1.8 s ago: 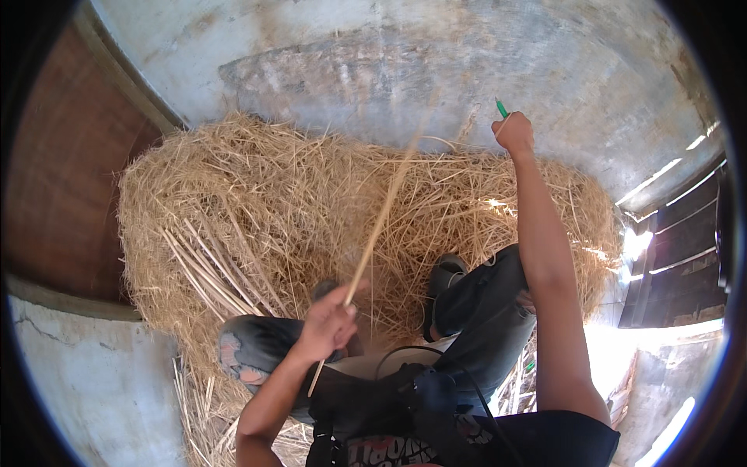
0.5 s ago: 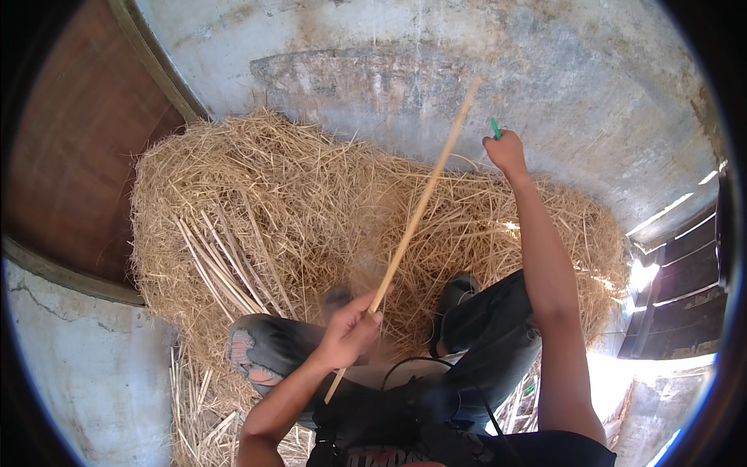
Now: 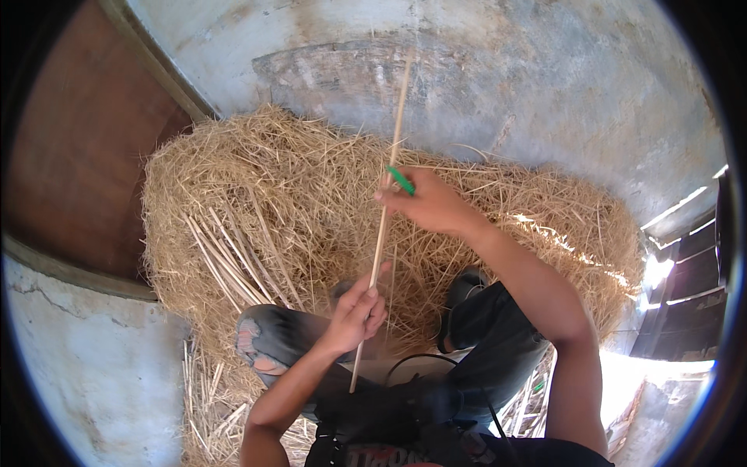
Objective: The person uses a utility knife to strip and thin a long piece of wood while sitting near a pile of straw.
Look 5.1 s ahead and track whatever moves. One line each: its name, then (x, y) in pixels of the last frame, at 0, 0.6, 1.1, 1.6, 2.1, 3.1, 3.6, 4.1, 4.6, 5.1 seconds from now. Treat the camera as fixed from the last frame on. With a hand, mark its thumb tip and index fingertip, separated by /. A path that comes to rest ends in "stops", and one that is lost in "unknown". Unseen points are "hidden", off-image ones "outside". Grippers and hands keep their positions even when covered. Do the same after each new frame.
long thin wooden strip: (383, 228) (375, 210) (354, 220) (424, 229) (417, 221) (350, 264) (344, 271) (342, 265) (379, 273) (362, 270)
green utility knife: (405, 184) (416, 208) (372, 244) (511, 114) (474, 140) (400, 200) (369, 250) (368, 224) (450, 137) (506, 124)
left hand: (374, 288)/(385, 263) (364, 276)/(372, 255) (352, 279)/(352, 254) (380, 309)/(387, 282) (381, 299)/(400, 286) (352, 264)/(365, 246) (348, 267)/(359, 266) (348, 261)/(345, 233) (381, 281)/(386, 253) (364, 290)/(378, 275)
right hand: (383, 190)/(391, 191) (404, 211)/(423, 217) (383, 244)/(393, 240) (495, 120)/(502, 129) (446, 115)/(440, 133) (382, 210)/(397, 217) (380, 248)/(388, 249) (376, 216)/(383, 217) (459, 136)/(461, 141) (508, 131)/(513, 132)

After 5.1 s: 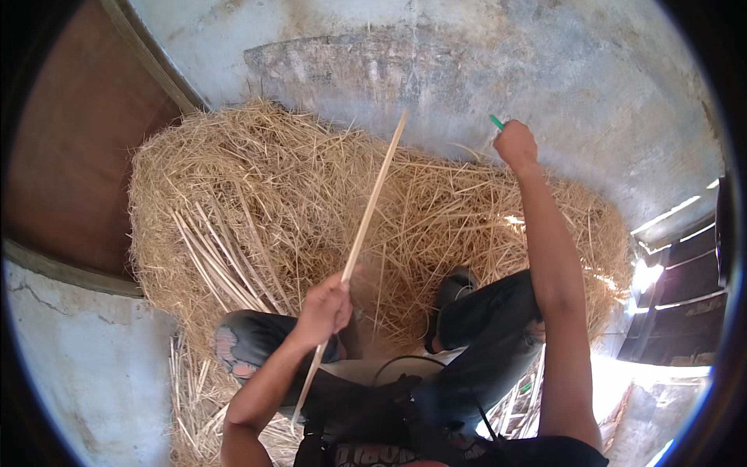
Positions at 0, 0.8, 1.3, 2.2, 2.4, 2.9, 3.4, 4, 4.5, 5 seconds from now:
long thin wooden strip: (349, 271) (327, 253) (327, 258) (317, 246) (307, 243) (323, 255) (325, 261) (360, 275) (353, 263) (313, 266)
green utility knife: (500, 125) (355, 240) (365, 174) (355, 247) (349, 267) (354, 245) (355, 230) (441, 128) (476, 113) (359, 278)
left hand: (350, 291)/(365, 276) (319, 265)/(329, 240) (323, 267)/(333, 242) (318, 272)/(317, 245) (309, 270)/(308, 244) (325, 272)/(321, 245) (330, 265)/(326, 243) (361, 282)/(362, 259) (343, 293)/(351, 266) (309, 272)/(326, 252)
right hand: (501, 132)/(506, 133) (360, 240)/(365, 234) (379, 173)/(385, 176) (361, 246)/(320, 196) (347, 262)/(318, 224) (352, 242)/(354, 238) (356, 217)/(361, 216) (448, 131)/(449, 136) (459, 126)/(462, 93) (357, 268)/(322, 234)

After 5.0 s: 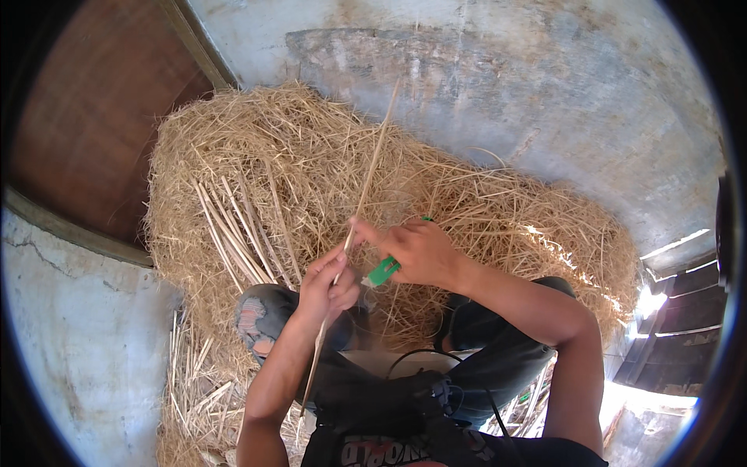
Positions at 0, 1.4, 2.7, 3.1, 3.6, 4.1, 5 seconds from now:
long thin wooden strip: (345, 250) (346, 262) (74, 205) (258, 196) (415, 192) (452, 187) (390, 169)
green utility knife: (390, 266) (372, 238) (453, 133) (424, 186) (499, 126) (519, 121) (418, 173)
right hand: (387, 257)/(360, 219) (381, 234)/(385, 236) (449, 148)/(455, 147) (391, 183)/(391, 186) (482, 95)/(480, 104) (504, 87)/(500, 95) (387, 187)/(396, 191)

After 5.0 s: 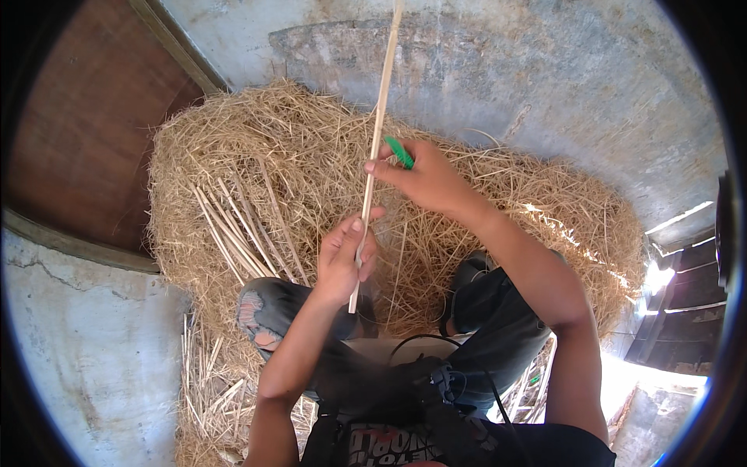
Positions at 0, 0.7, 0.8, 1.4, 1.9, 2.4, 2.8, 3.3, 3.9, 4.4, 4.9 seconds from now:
long thin wooden strip: (375, 154) (421, 123) (419, 123) (380, 119) (346, 121) (345, 119) (408, 130) (410, 125) (424, 171) (425, 145) (419, 130)
green utility knife: (403, 155) (459, 124) (457, 125) (381, 215) (374, 219) (371, 203) (436, 104) (441, 94) (556, 92) (474, 97) (468, 104)
left hand: (358, 219)/(379, 209) (379, 239)/(398, 249) (383, 241)/(397, 257) (364, 228)/(369, 229) (355, 234)/(352, 228) (356, 231)/(349, 233) (393, 253)/(391, 249) (393, 257)/(384, 261) (382, 304)/(383, 309) (393, 292)/(392, 291) (391, 235)/(398, 228)
right hand: (372, 171)/(383, 175) (424, 108)/(421, 114) (422, 111)/(420, 118) (387, 217)/(398, 215) (382, 214)/(389, 217) (381, 197)/(384, 199) (439, 109)/(443, 118) (451, 95)/(447, 95) (533, 88)/(537, 96) (443, 90)/(443, 91) (432, 89)/(429, 104)

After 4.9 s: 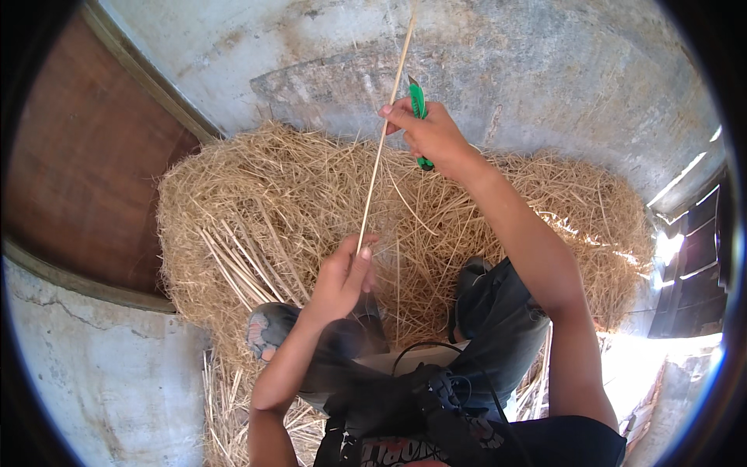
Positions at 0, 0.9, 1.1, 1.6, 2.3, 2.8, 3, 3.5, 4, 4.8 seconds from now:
long thin wooden strip: (379, 152) (330, 189) (345, 189) (370, 187) (403, 194) (386, 195) (397, 201) (415, 199) (419, 225) (364, 221)
green utility knife: (420, 119) (360, 188) (369, 165) (394, 136) (443, 103) (457, 95) (456, 97) (456, 98) (543, 93) (415, 136)
left hand: (368, 249)/(377, 243) (326, 230)/(347, 225) (343, 238)/(352, 230) (367, 245)/(372, 235) (384, 266)/(392, 259) (369, 265)/(383, 261) (374, 266)/(386, 260) (385, 276)/(392, 267) (388, 290)/(393, 283) (359, 256)/(380, 238)
right hand: (384, 113)/(387, 126) (365, 190)/(359, 181) (376, 168)/(380, 167) (401, 128)/(402, 130) (444, 107)/(449, 109) (434, 106)/(443, 105) (430, 103)/(440, 91) (434, 109)/(436, 103) (522, 84)/(531, 83) (378, 125)/(383, 135)

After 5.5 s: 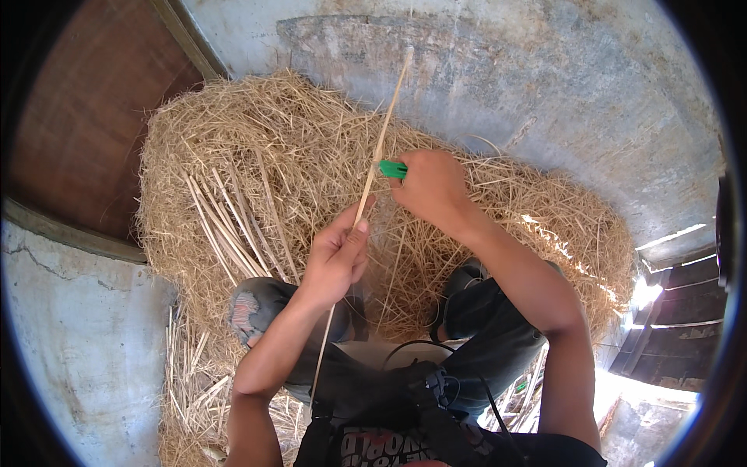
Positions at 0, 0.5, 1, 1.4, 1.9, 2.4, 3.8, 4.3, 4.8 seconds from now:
long thin wooden strip: (356, 228) (349, 237) (339, 225) (343, 227) (341, 235) (362, 229) (385, 266) (350, 236) (346, 241)
green utility knife: (400, 172) (381, 169) (479, 99) (373, 181) (371, 174) (453, 105) (498, 83) (409, 171) (386, 181)
left hand: (363, 222)/(371, 202) (360, 227)/(358, 203) (342, 231)/(351, 210) (351, 229)/(353, 206) (355, 243)/(357, 221) (364, 244)/(375, 224) (376, 270)/(390, 252) (356, 241)/(361, 218) (354, 247)/(351, 221)
right hand: (397, 180)/(404, 177) (392, 167)/(398, 169) (474, 114)/(478, 120) (390, 186)/(395, 185) (393, 157)/(399, 161) (448, 119)/(457, 127) (491, 102)/(497, 109) (418, 181)/(424, 180) (401, 185)/(408, 186)

